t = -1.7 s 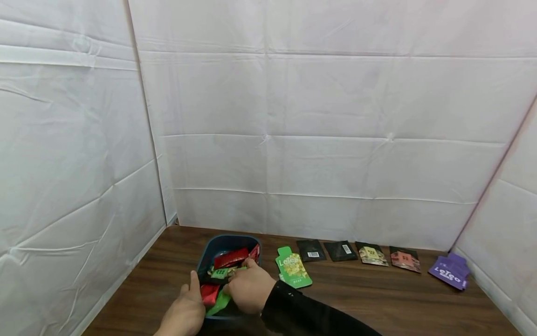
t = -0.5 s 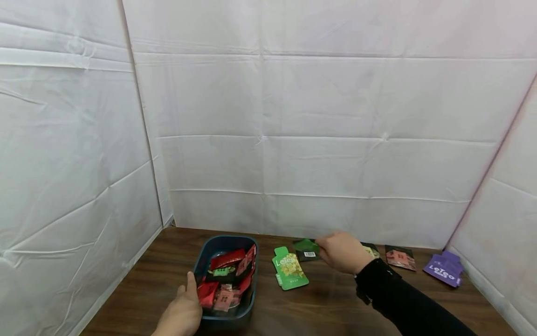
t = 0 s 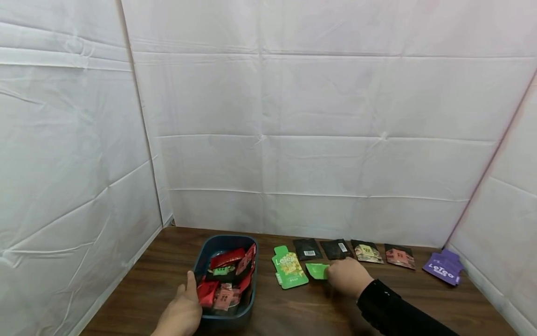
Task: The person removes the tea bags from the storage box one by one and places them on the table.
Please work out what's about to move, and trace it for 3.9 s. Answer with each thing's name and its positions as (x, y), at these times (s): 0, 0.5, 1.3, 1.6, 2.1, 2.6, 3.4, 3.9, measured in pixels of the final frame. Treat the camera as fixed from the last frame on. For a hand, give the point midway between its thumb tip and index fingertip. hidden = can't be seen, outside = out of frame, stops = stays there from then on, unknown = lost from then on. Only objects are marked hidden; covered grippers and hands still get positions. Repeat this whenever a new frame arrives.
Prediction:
green LeTea pouch: (320, 271) (320, 272) (327, 272) stops
red foil tea packet: (206, 293) (206, 293) (206, 293) (206, 293) (206, 293) (205, 294) (207, 285) (224, 269)
right hand: (331, 275) (331, 278) (299, 246) (262, 237) (213, 275) (209, 297) (217, 282) (236, 252)

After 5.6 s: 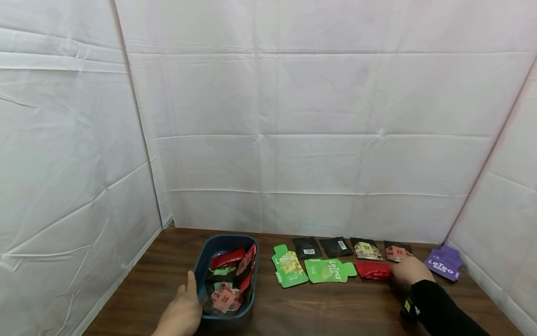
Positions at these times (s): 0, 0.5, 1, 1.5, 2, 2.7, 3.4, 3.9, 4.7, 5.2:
black tea sachet with barcode: (244, 267) (244, 267) (244, 267) (244, 267) hidden hidden (298, 233) (397, 243) (418, 278) (414, 279)

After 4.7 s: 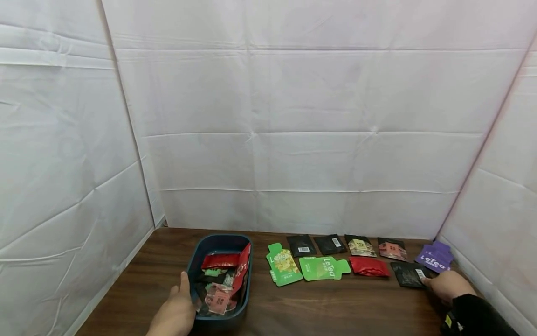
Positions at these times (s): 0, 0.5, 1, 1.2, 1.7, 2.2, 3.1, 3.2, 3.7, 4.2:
red LeTea pouch: (242, 268) (242, 268) (242, 268) (242, 268) (241, 271) (247, 249) (224, 253) (227, 248) (222, 267) (219, 269)
right hand: (425, 281) (436, 263) unknown

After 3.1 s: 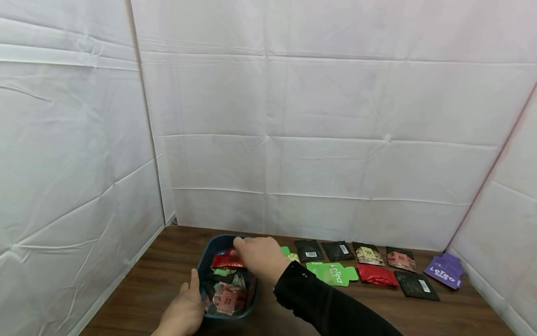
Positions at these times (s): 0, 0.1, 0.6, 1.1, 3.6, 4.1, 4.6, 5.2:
red LeTea pouch: (234, 253) (237, 248) (231, 267) (228, 269) (474, 307) stops
right hand: (242, 252) (245, 245) (236, 255) (240, 272) (486, 310) unknown

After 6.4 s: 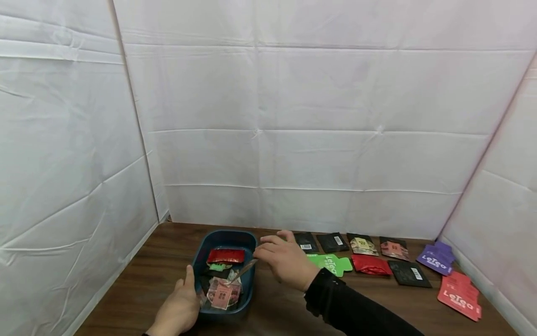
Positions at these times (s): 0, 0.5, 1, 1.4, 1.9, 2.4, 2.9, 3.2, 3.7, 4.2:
brown LeTea pouch: (243, 271) (326, 249) (379, 284) (373, 288) stops
pink and black tea sachet: (222, 293) (222, 293) (222, 293) (222, 293) (222, 293) (222, 293) (222, 293) (222, 293) (219, 294) (220, 275)
right hand: (262, 255) (339, 246) (386, 272) (376, 276) (373, 276) (335, 249) (251, 235) (228, 267) (238, 291) (244, 277)

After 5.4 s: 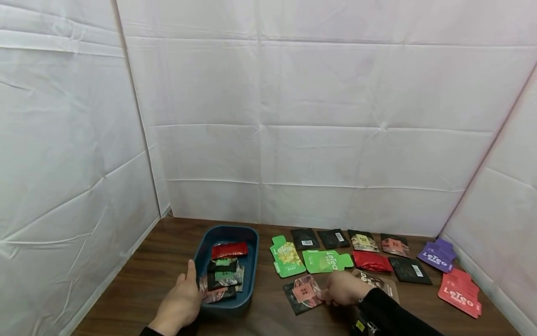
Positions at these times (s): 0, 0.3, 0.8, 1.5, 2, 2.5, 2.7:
red foil tea packet: (229, 250) (229, 250) (229, 250) (229, 250) (222, 250) stops
right hand: (324, 292) (324, 287) (318, 277) (238, 237) (233, 256) (234, 258) (236, 252)

